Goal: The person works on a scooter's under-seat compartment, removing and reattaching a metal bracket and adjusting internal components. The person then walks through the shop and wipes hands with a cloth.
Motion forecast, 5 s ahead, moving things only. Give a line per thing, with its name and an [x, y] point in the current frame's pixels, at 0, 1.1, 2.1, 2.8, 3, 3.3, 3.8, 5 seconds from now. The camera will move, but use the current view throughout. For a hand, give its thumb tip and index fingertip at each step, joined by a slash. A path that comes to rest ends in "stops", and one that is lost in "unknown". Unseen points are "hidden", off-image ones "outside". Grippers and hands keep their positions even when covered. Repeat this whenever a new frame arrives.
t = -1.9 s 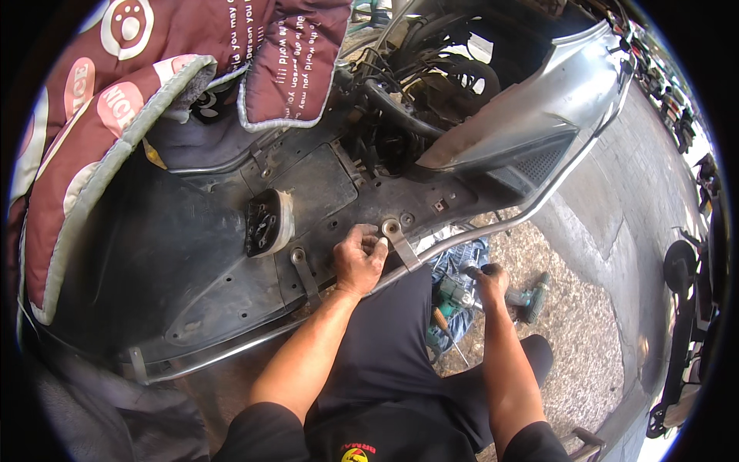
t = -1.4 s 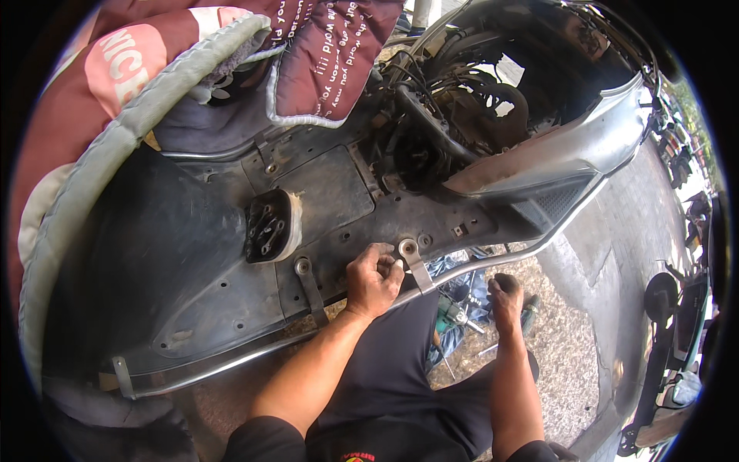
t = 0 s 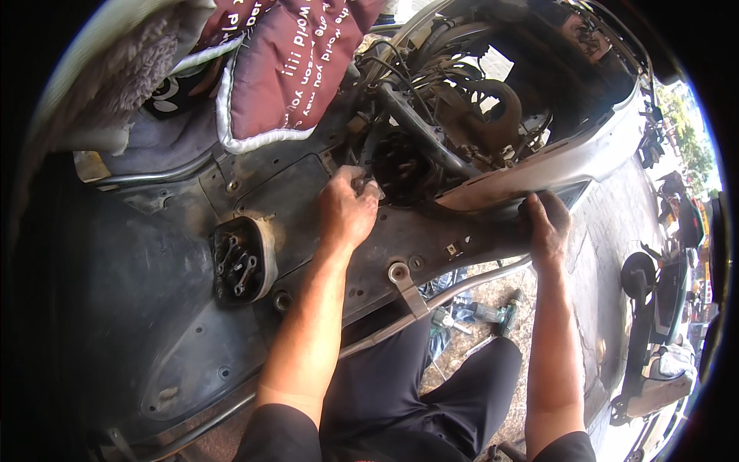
dark engine cylinder head: [402, 167] [406, 163] stops
left hand: [372, 182]/[364, 174] [418, 182]/[384, 129] [422, 190]/[403, 139] [424, 182]/[403, 137] [421, 182]/[401, 135] [419, 182]/[403, 128] [420, 182]/[405, 127] [418, 180]/[398, 123]

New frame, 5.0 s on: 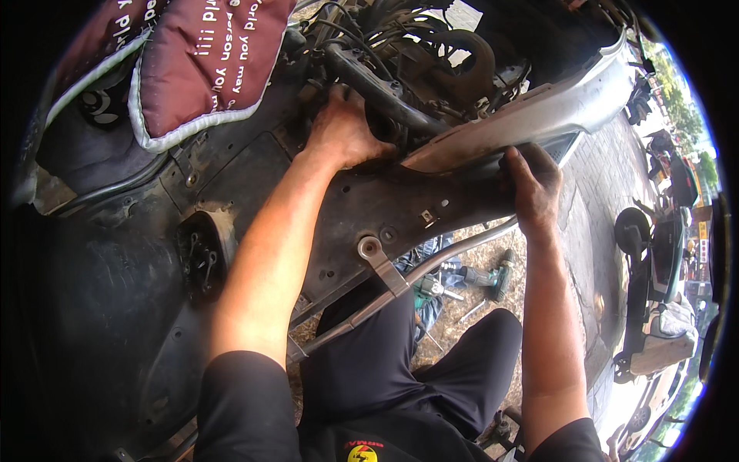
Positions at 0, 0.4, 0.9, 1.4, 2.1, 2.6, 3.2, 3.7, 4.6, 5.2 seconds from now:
dark engine cylinder head: [375, 127] [360, 124] [359, 122] [356, 128] [347, 134] stops
left hand: [385, 144]/[358, 85] [367, 153]/[340, 81] [372, 156]/[335, 79] [367, 160]/[325, 91] [368, 195]/[359, 179] [364, 194]/[354, 173] [354, 200]/[346, 179] [353, 213]/[341, 184] [363, 215]/[348, 186] [366, 207]/[352, 180]
right hand: [508, 149]/[503, 157] [506, 149]/[503, 151] [507, 150]/[502, 154] [504, 151]/[500, 152] [501, 153]/[500, 154] [504, 154]/[501, 156] [515, 152]/[507, 168] [509, 170]/[509, 164] [509, 184]/[507, 178] [512, 170]/[510, 163]

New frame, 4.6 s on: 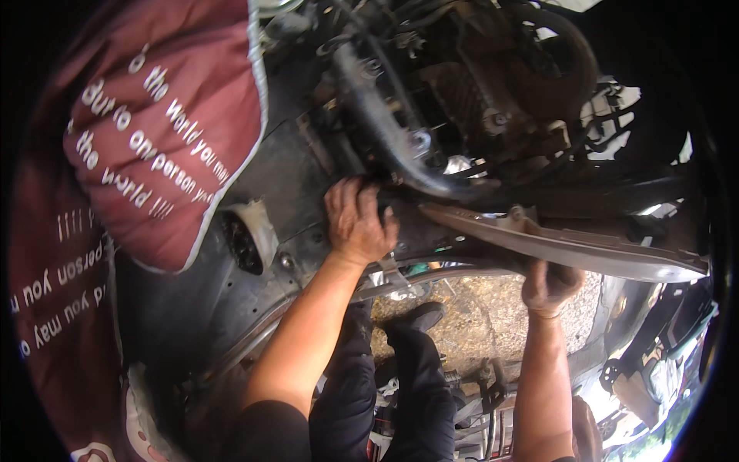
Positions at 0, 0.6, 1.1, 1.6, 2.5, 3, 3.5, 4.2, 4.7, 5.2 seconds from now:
metal rocker arm bracket with four holes: [241, 243] [241, 243] [240, 241] [238, 233] [237, 283] [259, 297] [276, 305] [256, 297] [264, 295] [256, 292]
left hand: [388, 210]/[377, 180] [392, 202]/[381, 174] [252, 255]/[228, 233] [248, 248]/[220, 215] [207, 289]/[241, 258] [228, 305]/[269, 270] [250, 312]/[281, 271] [229, 301]/[262, 274] [242, 299]/[268, 279] [235, 297]/[259, 271]
right hand: [535, 247]/[540, 234] [551, 227]/[557, 213] [550, 222]/[554, 208] [549, 220]/[554, 206] [548, 217]/[556, 205] stops

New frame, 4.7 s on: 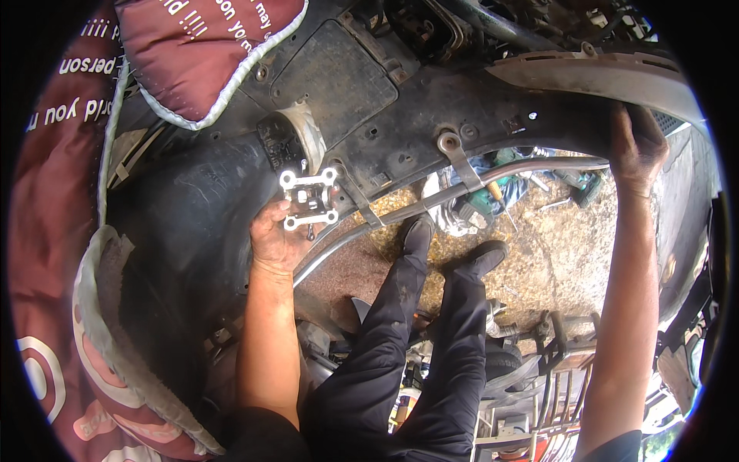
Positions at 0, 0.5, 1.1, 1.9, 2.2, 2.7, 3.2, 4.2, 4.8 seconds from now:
metal rocker arm bracket with four holes: [309, 199] [299, 200] [285, 197] [276, 146] [278, 145] [283, 149] stops
left hand: [282, 204]/[314, 183] [274, 205]/[304, 179] [262, 205]/[291, 175] [284, 150]/[280, 155] [284, 148]/[267, 149] [430, 199]/[402, 169] [432, 138]/[388, 103] [439, 163]/[389, 97] unknown
right hand: [613, 102]/[619, 93] [613, 102]/[619, 94] [614, 102]/[620, 92] [612, 104]/[613, 95] [611, 105]/[614, 98] [613, 103]/[613, 94] [607, 102]/[606, 89] [598, 116]/[598, 94] [596, 118]/[600, 98]

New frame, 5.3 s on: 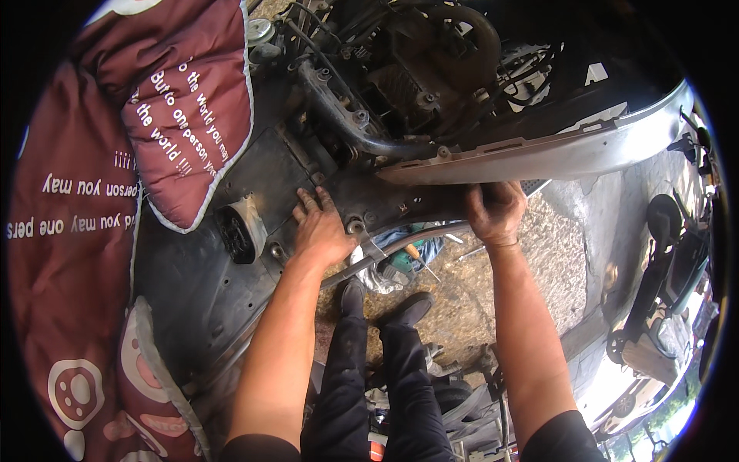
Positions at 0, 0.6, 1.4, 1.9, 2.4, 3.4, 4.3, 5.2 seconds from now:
right hand: [474, 182]/[476, 167] [459, 282]/[461, 274] [496, 408]/[492, 403] [526, 430]/[521, 425] [497, 441]/[494, 434] [603, 329]/[599, 324] [577, 366]/[575, 356] [601, 345]/[598, 326]

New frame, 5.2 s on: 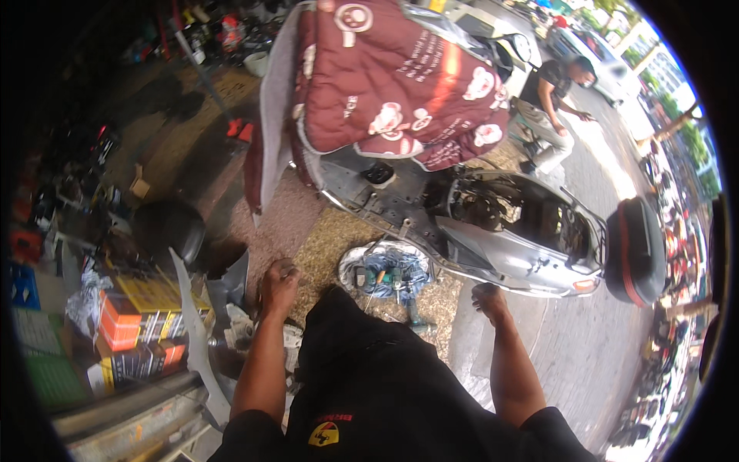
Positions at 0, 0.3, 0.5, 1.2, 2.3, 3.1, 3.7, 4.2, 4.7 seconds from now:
left hand: [296, 268]/[291, 261] [263, 102]/[258, 85] outside outside [330, 19]/[326, 18] [368, 105]/[361, 94] [360, 310]/[356, 298] [314, 379]/[311, 374] [394, 375]/[386, 368]
right hand: [473, 289]/[472, 293] [475, 324]/[473, 328] [471, 331]/[468, 335] [472, 346]/[468, 351] [460, 334]/[455, 338] [442, 363]/[438, 365] [453, 367]/[451, 368] [470, 373]/[468, 374] [501, 406]/[500, 411]

